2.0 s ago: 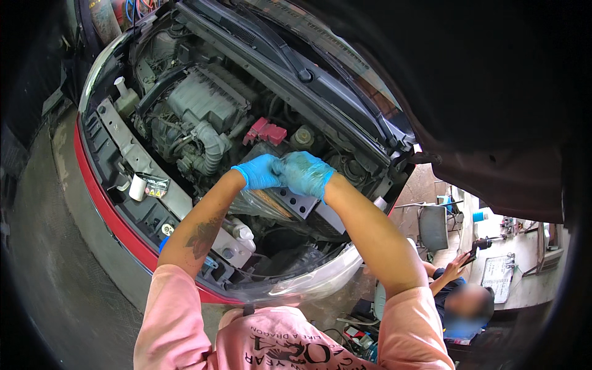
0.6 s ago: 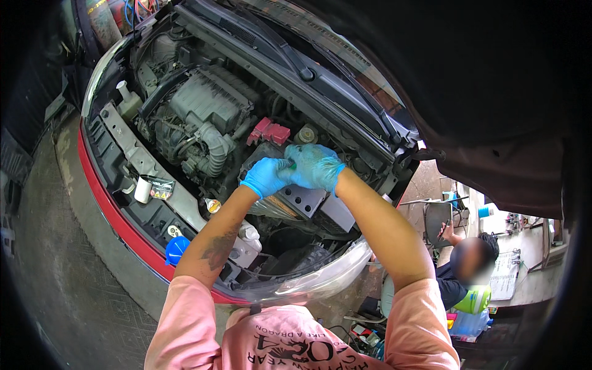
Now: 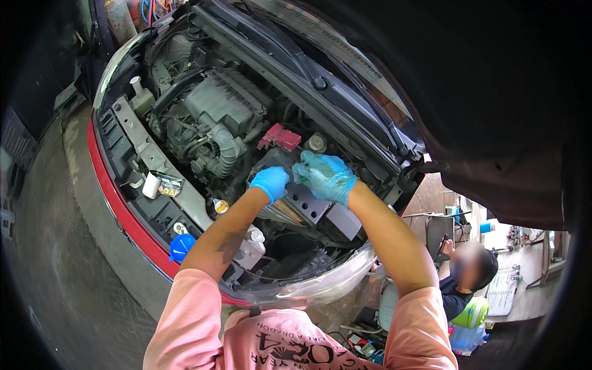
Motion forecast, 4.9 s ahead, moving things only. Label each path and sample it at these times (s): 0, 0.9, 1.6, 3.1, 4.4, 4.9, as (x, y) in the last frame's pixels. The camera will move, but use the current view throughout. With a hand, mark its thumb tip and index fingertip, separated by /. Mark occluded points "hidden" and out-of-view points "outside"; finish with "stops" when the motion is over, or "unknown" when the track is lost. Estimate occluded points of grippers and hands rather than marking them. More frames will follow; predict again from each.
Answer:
green-handled screwdriver: (303, 172) (309, 170) hidden hidden (284, 159) hidden
left hand: (284, 191)/(282, 184) (169, 217)/(162, 213) (291, 177)/(290, 172) (293, 175)/(295, 170) (291, 172)/(286, 163) (276, 181)/(275, 170)
right hand: (304, 178)/(305, 174) (304, 175)/(309, 170) (294, 168)/(295, 164) (282, 169)/(280, 163) (283, 164)/(286, 160) (286, 169)/(285, 164)

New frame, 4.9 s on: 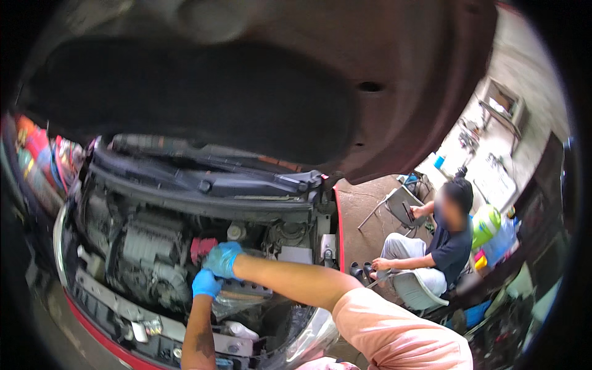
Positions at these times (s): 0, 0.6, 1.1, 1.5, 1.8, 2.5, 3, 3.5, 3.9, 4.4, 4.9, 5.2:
green-handled screwdriver: hidden hidden (287, 307) (291, 305) (288, 301) (281, 290) (222, 281) hidden hidden hidden hidden hidden
small black battery cap: hidden hidden hidden (189, 282) (222, 306) hidden hidden hidden hidden hidden hidden hidden
left hand: (219, 279)/(213, 272) (208, 282)/(203, 275) (205, 279)/(195, 276) (197, 283)/(193, 285) (232, 307)/(227, 310) (163, 357)/(156, 357) (164, 354)/(159, 360) (199, 291)/(196, 281) (201, 273)/(201, 272) (206, 274)/(204, 271) (205, 268)/(206, 261) (203, 267)/(198, 259)
right hand: (212, 270)/(210, 266) (221, 269)/(221, 265) (297, 314)/(299, 308) (298, 313)/(298, 307) (306, 306)/(304, 305) (297, 296)/(294, 293) (230, 284)/(230, 278) (202, 265)/(209, 261) (184, 266)/(182, 259) (198, 264)/(198, 260) (190, 266)/(190, 255) (193, 264)/(194, 257)

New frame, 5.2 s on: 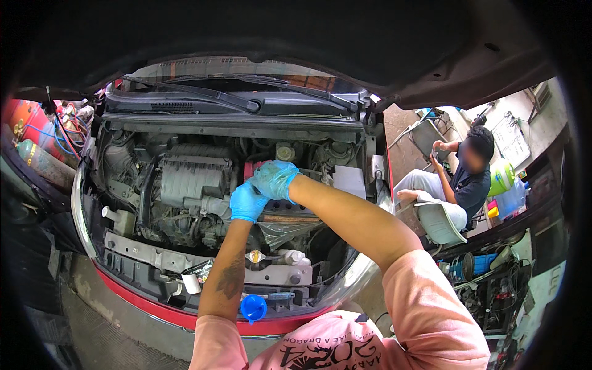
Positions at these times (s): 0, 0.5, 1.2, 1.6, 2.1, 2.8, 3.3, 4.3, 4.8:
blue plastic funnel: (253, 308) (253, 308) (253, 308) (253, 308) (253, 308) (253, 308) (253, 308) (270, 301) (336, 196)
green-handled screwdriver: hidden hidden hidden hidden (314, 206) (357, 263) (283, 281) (274, 285) (269, 286)
small black battery cap: hidden hidden hidden hidden hidden (236, 243) (217, 301) hidden hidden
left hand: (268, 191)/(262, 183) (264, 190)/(259, 182) (272, 207)/(265, 195) (271, 208)/(264, 199) (271, 205)/(266, 202) (243, 243)/(237, 242) (219, 300)/(213, 299) (271, 321)/(257, 312) (244, 307)/(233, 303)
right hand: (260, 189)/(259, 182) (256, 187)/(256, 182) (266, 196)/(262, 188) (261, 188)/(268, 187) (328, 201)/(330, 203) (366, 276)/(360, 274) (292, 285)/(291, 276) (281, 292)/(277, 285) (345, 197)/(342, 197)

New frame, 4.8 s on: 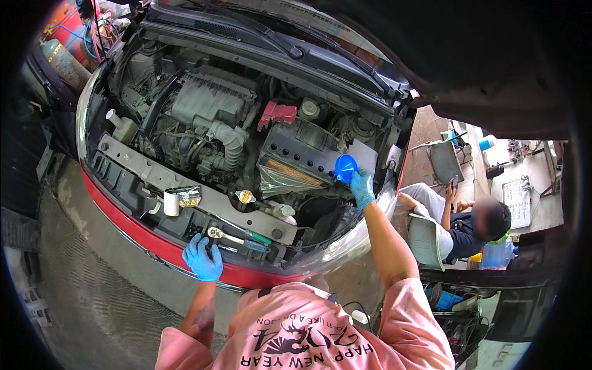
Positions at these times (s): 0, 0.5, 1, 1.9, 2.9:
blue plastic funnel: (346, 168) (340, 169) (338, 172) (310, 151) hidden
white plastic bottle: hidden hidden hidden (378, 323) (364, 315)
left hand: (216, 246)/(206, 239) (214, 248)/(207, 240) (214, 248)/(208, 241) (201, 235)/(189, 228) (290, 339)/(287, 334)
right hand: (354, 173)/(350, 173) (351, 169)/(351, 169) (348, 171)/(350, 175) (341, 347)/(340, 350) (363, 320)/(367, 320)

